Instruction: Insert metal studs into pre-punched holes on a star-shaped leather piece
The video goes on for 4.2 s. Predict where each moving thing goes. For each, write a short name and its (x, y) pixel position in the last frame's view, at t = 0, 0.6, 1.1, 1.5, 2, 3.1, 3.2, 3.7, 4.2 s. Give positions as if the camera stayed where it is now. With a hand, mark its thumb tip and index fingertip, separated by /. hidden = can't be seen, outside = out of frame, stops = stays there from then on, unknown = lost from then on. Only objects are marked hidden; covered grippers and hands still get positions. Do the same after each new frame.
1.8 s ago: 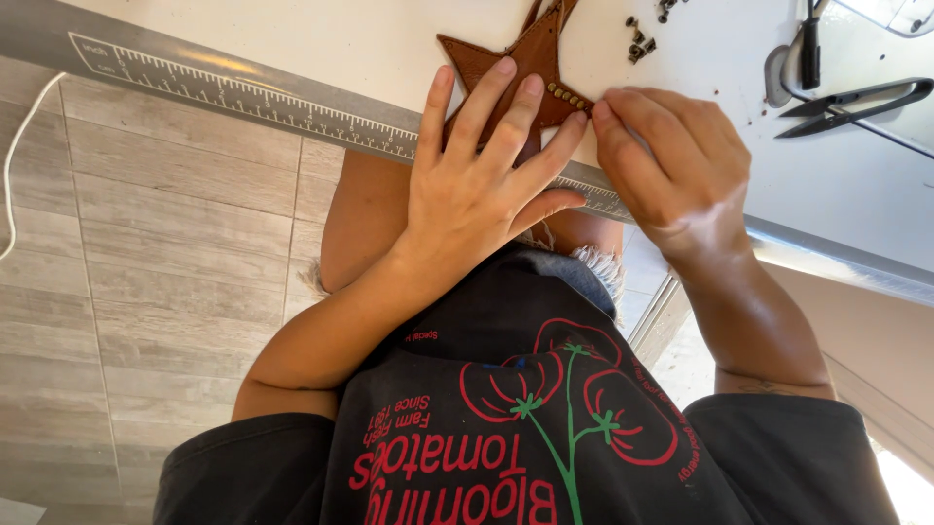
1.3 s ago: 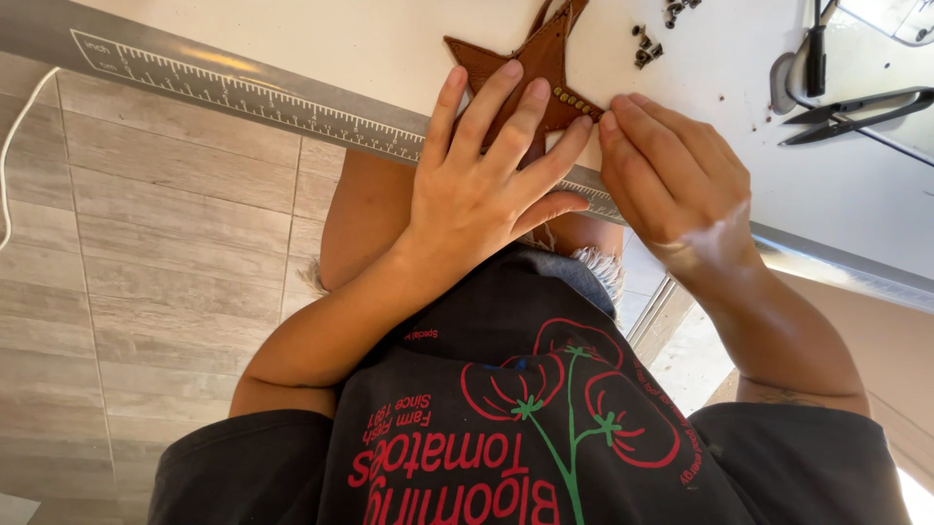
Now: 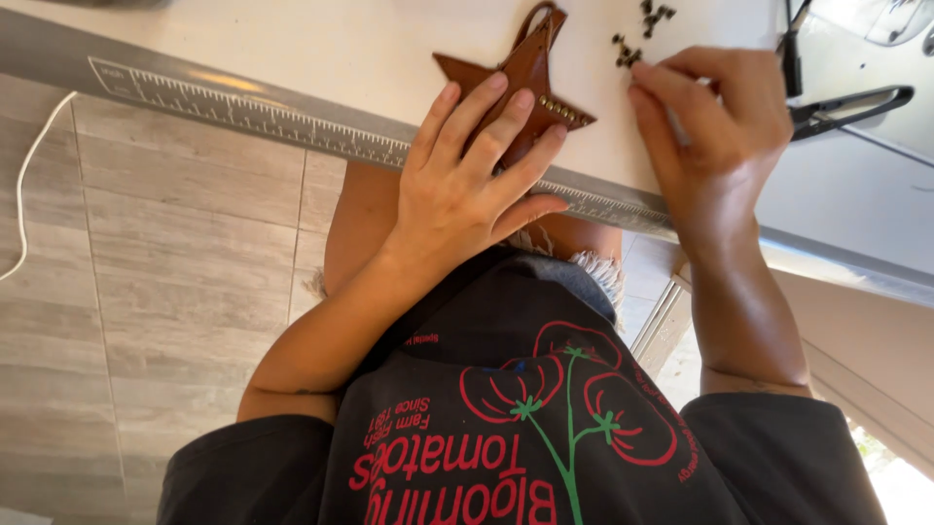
right hand: (639, 69)/(642, 67) (695, 20)/(694, 19) (668, 12)/(663, 36) (722, 10)/(661, 8) outside/(675, 25) (575, 104)/(586, 113) (576, 105)/(584, 116) (581, 105)/(589, 120) (582, 122)/(582, 128)

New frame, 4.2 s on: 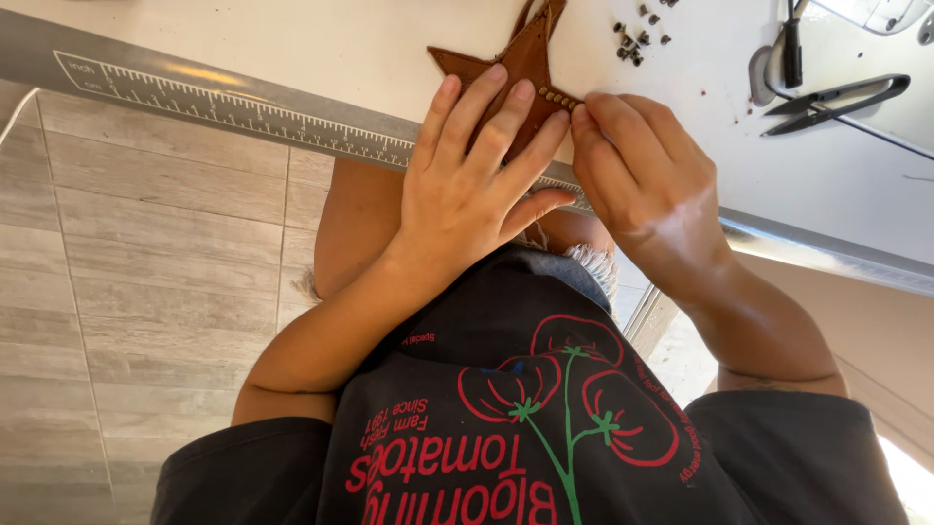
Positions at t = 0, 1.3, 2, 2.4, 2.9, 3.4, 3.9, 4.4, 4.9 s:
brown leather star: (511, 93) (533, 178) (572, 187) (579, 186) (577, 198) (570, 221) (565, 217) (571, 212) (517, 168)
small metal stud: hidden hidden (663, 164) (623, 163) hidden hidden hidden hidden hidden
left hand: (580, 188)/(564, 117) (544, 164)/(550, 137) (583, 179)/(597, 143) (587, 183)/(614, 142) (590, 198)/(625, 163) (583, 201)/(615, 194) (593, 286)/(624, 253) (588, 264)/(605, 250) (522, 166)/(512, 140)
right hand: (587, 116)/(585, 121) (747, 65)/(739, 65) (678, 150)/(680, 144) (638, 154)/(648, 151) (633, 164)/(640, 172) (630, 188)/(682, 185) (658, 244)/(660, 255) (611, 249)/(657, 251) (636, 53)/(655, 66)

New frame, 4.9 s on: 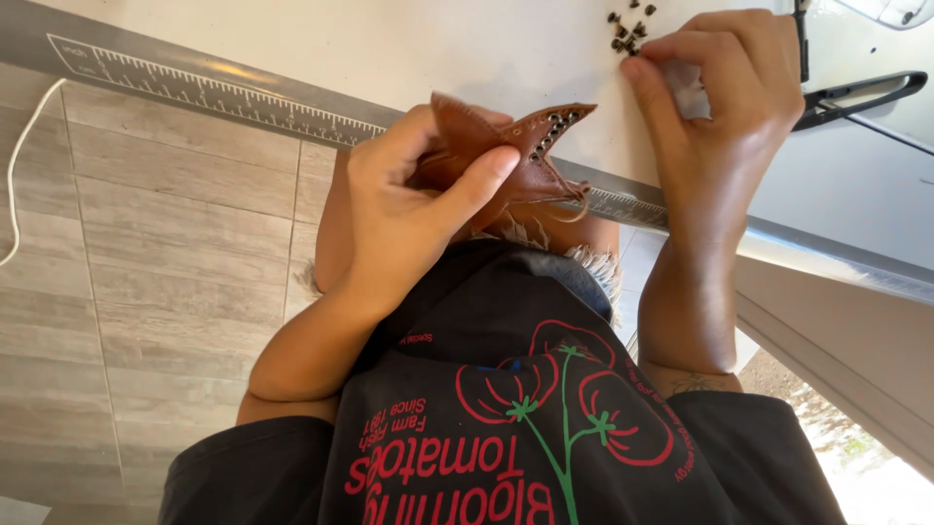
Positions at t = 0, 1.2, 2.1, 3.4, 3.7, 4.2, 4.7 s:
brown leather star: (505, 155) (536, 174) (542, 179) (531, 187) (521, 149) (519, 141) (534, 143)
small metal stud: (633, 52) (589, 159) (595, 172) hidden hidden hidden hidden
left hand: (510, 152)/(501, 125) (552, 175)/(576, 148) (556, 176)/(580, 152) (565, 203)/(571, 165) (536, 154)/(517, 156) (533, 144)/(515, 141) (547, 144)/(549, 118)
right hand: (634, 39)/(652, 53) (595, 156)/(603, 150) (614, 157)/(611, 152) (613, 153)/(620, 170) (661, 50)/(666, 55) (705, 43)/(730, 45) (701, 85)/(707, 82)

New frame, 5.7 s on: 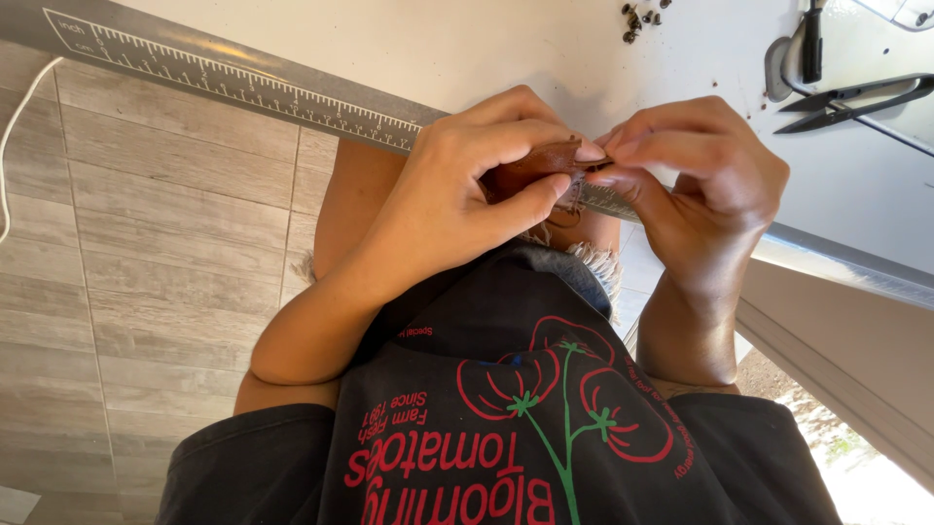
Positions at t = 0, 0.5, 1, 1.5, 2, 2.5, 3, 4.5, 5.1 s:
brown leather star: (543, 171) (541, 158) (521, 141) (520, 132) (523, 130) (527, 132) (525, 144) (533, 136) (531, 146)
small metal stud: hidden hidden hidden (631, 35) (645, 38) (571, 140) (564, 139) hidden hidden
left hand: (569, 179)/(594, 154) (569, 166)/(564, 151) (539, 145)/(535, 127) (536, 129)/(530, 113) (538, 127)/(537, 104) (547, 131)/(539, 103) (556, 151)/(557, 131) (542, 142)/(545, 110) (548, 147)/(550, 121)
right hand: (595, 155)/(621, 155) (590, 157)/(623, 130) (662, 79)/(669, 71) (644, 35)/(649, 50) (662, 43)/(662, 52) (576, 121)/(635, 151) (560, 122)/(620, 124) (649, 14)/(670, 27) (571, 137)/(574, 125)

